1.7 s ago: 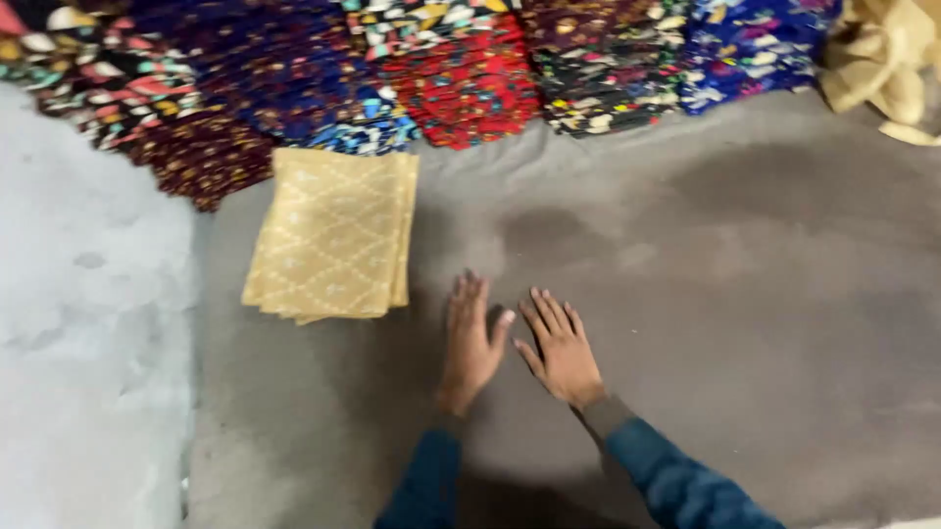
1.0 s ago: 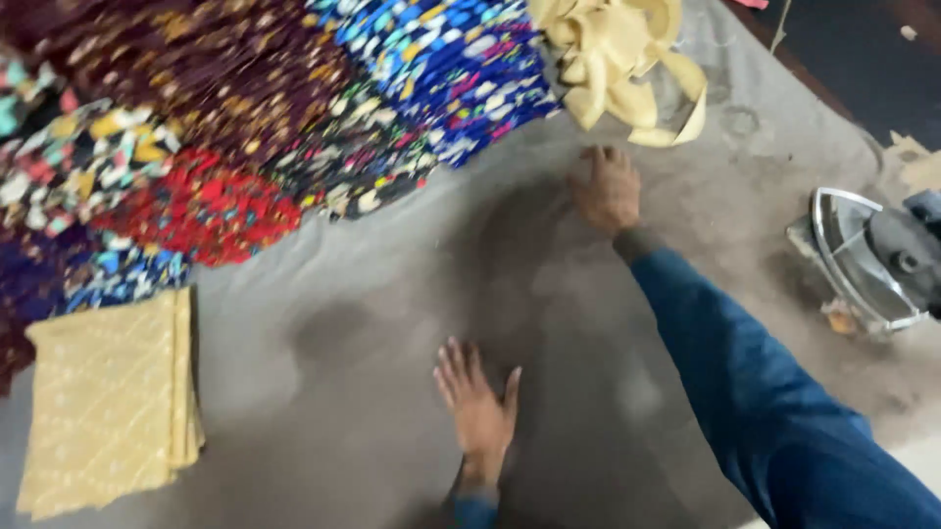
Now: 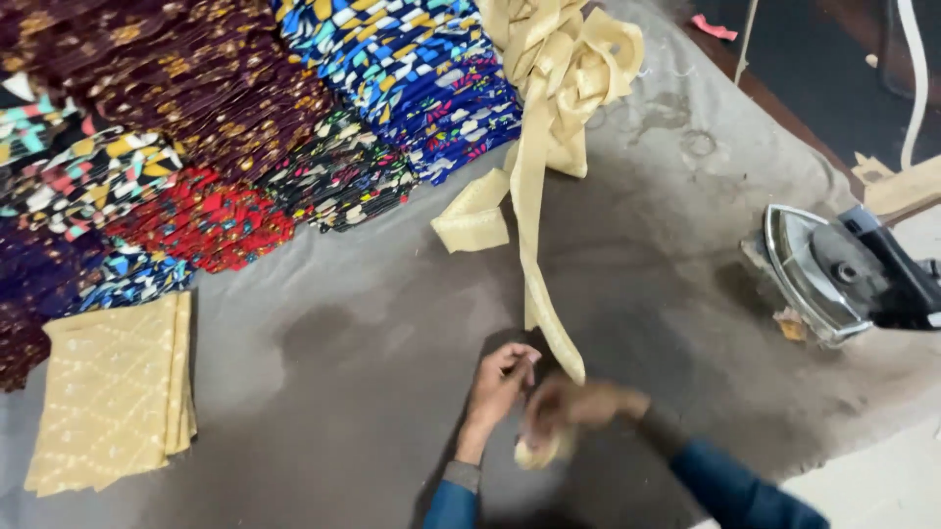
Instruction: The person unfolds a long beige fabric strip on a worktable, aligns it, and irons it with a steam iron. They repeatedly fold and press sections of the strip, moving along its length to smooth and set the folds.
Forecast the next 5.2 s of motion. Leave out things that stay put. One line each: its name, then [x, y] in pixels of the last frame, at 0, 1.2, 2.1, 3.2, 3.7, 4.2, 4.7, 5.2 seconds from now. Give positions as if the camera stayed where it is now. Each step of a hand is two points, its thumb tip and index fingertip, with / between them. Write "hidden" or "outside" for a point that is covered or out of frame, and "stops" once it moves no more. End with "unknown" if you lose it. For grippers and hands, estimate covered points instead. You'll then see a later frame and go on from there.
long beige embroidered fabric strip: [535, 147] [504, 347] [431, 381] [448, 367] [460, 223] [449, 216] [355, 454] [311, 497]
left hand: [533, 356]/[538, 361] outside [246, 468]/[249, 460] [291, 466]/[304, 450] [329, 463]/[331, 451] [348, 414]/[356, 413] [275, 429]/[240, 435] [427, 469]/[396, 432]
right hand: [534, 435]/[529, 440] [499, 357]/[498, 360] [781, 187]/[803, 199] [462, 253]/[475, 213] [491, 87]/[511, 54] [479, 243]/[468, 241] [466, 409]/[447, 354] [618, 412]/[684, 380]

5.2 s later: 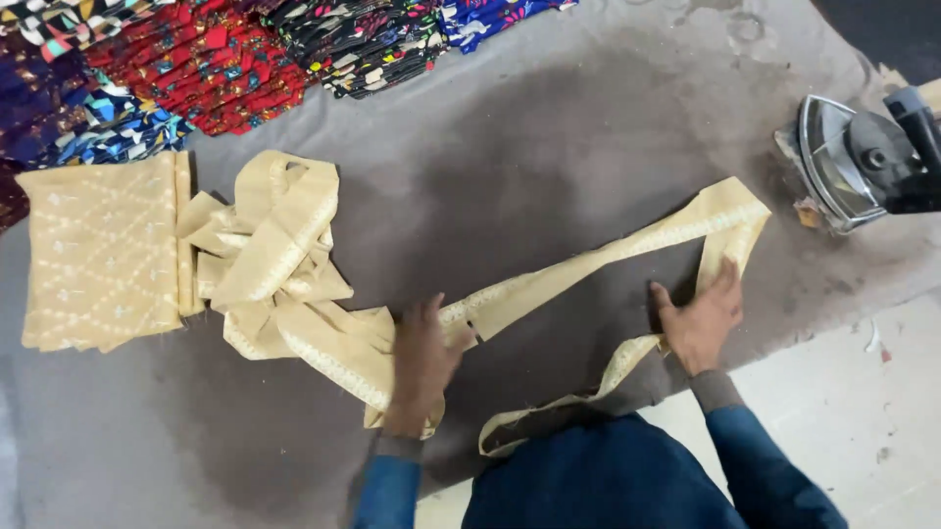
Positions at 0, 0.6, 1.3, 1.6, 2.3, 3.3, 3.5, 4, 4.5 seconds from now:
long beige embroidered fabric strip: [360, 353] [391, 297] [435, 376] [425, 385] [475, 361] [440, 375] [438, 382] [418, 407] [421, 395]
left hand: [476, 330]/[441, 298] [211, 338]/[175, 352] [645, 285]/[580, 204] [533, 285]/[527, 261] [570, 305]/[575, 306] [642, 344]/[615, 337] [639, 361]/[611, 356] [639, 406]/[612, 394] [524, 254]/[513, 241]
right hand: [654, 289]/[724, 258] [758, 186]/[793, 151] [660, 218]/[637, 196] [711, 247]/[695, 236] [619, 277]/[604, 284] [635, 293]/[625, 296] [658, 277]/[653, 276] [673, 219]/[670, 206] [601, 325]/[580, 334]

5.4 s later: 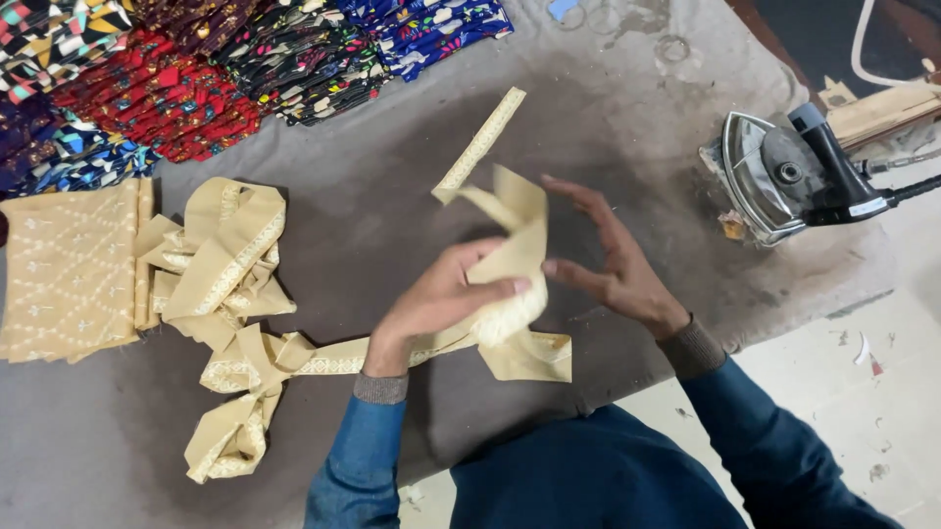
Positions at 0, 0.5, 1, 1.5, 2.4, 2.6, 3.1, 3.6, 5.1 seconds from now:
long beige embroidered fabric strip: [426, 345] [505, 280] [516, 303] [577, 332] [492, 332] [449, 341] [462, 351] [364, 363] [352, 344]
left hand: [522, 284]/[535, 250] [486, 314]/[478, 247] [516, 288]/[518, 271] [587, 298]/[585, 308] [506, 192]/[505, 200] [657, 292]/[634, 276] [482, 318]/[470, 257] [316, 370]/[319, 339] [481, 300]/[483, 289]
right hand: [540, 273]/[546, 183] [610, 259]/[592, 225] [638, 233]/[626, 226] [564, 181]/[548, 163] [617, 218]/[611, 208] [622, 214]/[601, 189] [554, 332]/[535, 271] [585, 302]/[590, 317] [600, 280]/[598, 273]

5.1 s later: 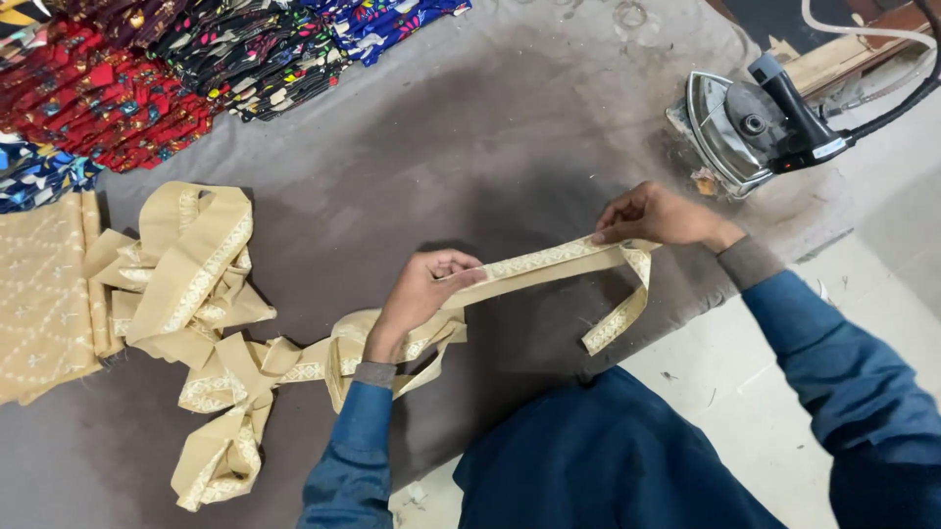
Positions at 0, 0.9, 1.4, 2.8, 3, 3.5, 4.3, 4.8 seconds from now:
long beige embroidered fabric strip: [353, 335] [379, 336] [399, 325] [395, 336] [386, 337] [356, 354] [372, 357] [370, 356]
steam iron with black handle: [753, 128] [753, 128] [753, 128] [753, 128] [753, 128] [754, 121] [479, 274] [524, 262]
left hand: [484, 273]/[483, 263] [579, 283]/[552, 248] [599, 261]/[560, 220] [511, 295]/[475, 265] [486, 312]/[453, 281] [437, 303]/[419, 292] [381, 337]/[365, 346] [402, 278]/[392, 264]
right hand: [600, 241]/[595, 235] [581, 230]/[586, 222] [616, 107]/[615, 121] [627, 225]/[631, 178] [670, 212]/[677, 168] [770, 58]/[775, 74] [448, 295]/[454, 266] [492, 268]/[505, 258]

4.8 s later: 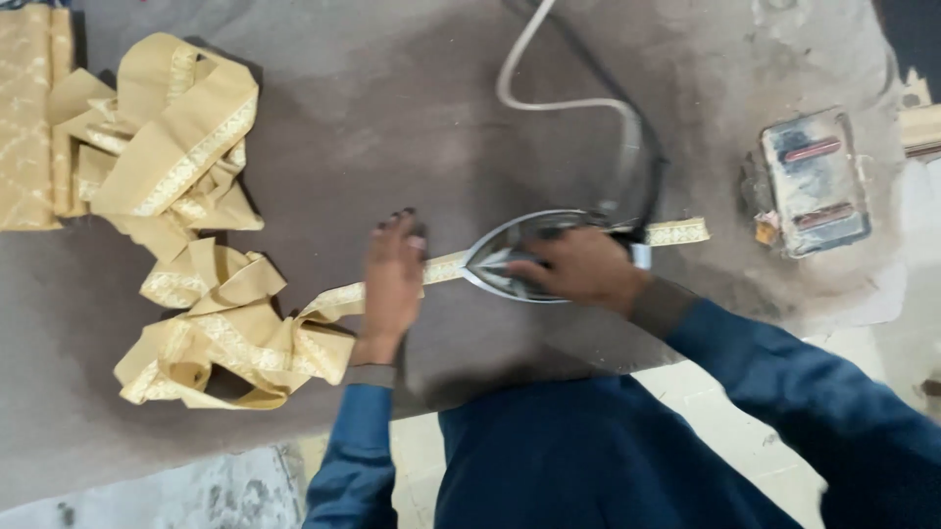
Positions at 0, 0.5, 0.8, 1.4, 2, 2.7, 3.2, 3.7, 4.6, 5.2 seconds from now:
long beige embroidered fabric strip: [338, 301] [338, 301] [338, 301] [338, 301] [376, 282] [371, 276] [398, 281] [388, 278] [390, 286] [402, 278]
steam iron with black handle: [544, 257] [713, 255] [714, 255] [830, 220] [843, 169] [846, 179] stops
left hand: [409, 241]/[403, 219] [484, 251]/[442, 212] [486, 253]/[443, 214] [545, 253]/[506, 209] [604, 251]/[576, 205] [454, 320]/[432, 291] [402, 328]/[389, 298] [338, 304]/[326, 287] [346, 314]/[311, 321] [590, 284]/[579, 270]
right hand: [512, 267]/[527, 254] [717, 229]/[725, 235] [724, 231]/[734, 241] [887, 156]/[872, 213] [913, 92]/[890, 159] [561, 270]/[558, 243] [586, 243]/[581, 222] [619, 249]/[628, 236] [632, 324]/[636, 315] [618, 286]/[618, 274]

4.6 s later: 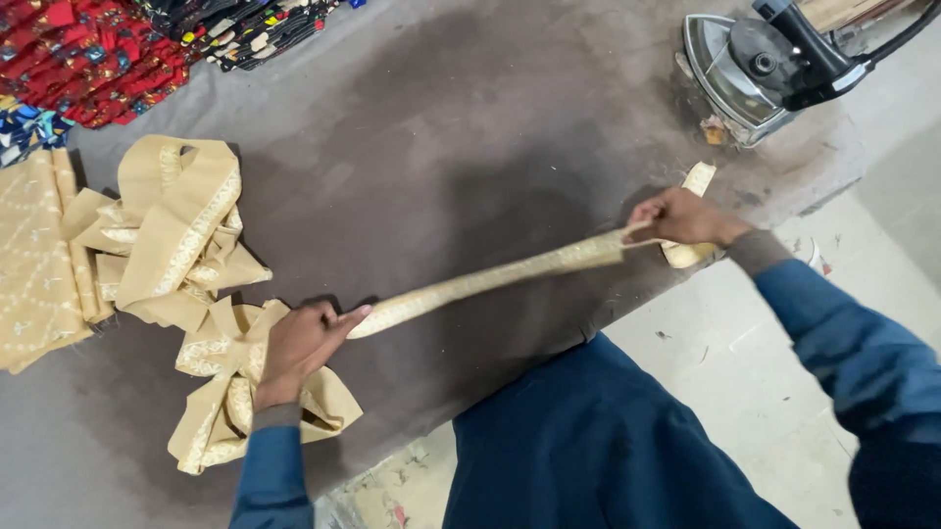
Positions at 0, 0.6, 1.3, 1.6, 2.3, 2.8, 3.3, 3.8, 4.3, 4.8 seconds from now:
long beige embroidered fabric strip: [404, 306] [430, 279] [458, 260] [472, 253] [472, 248] [473, 245] [468, 246] [466, 247] [465, 252] [491, 236]
left hand: [369, 312]/[340, 335] [579, 224]/[566, 218] [580, 212]/[576, 211] [593, 207]/[592, 201] [595, 193]/[589, 200] [603, 187]/[588, 187] [598, 186]/[583, 198] [586, 214]/[594, 194] stops
right hand: [629, 243]/[630, 237] [604, 216]/[601, 208] [608, 198]/[605, 191] [621, 189]/[615, 182] [614, 182]/[613, 180] [617, 183]/[614, 178] [613, 178]/[613, 177] [610, 176]/[612, 170] [637, 180]/[628, 171] [714, 133]/[705, 119]

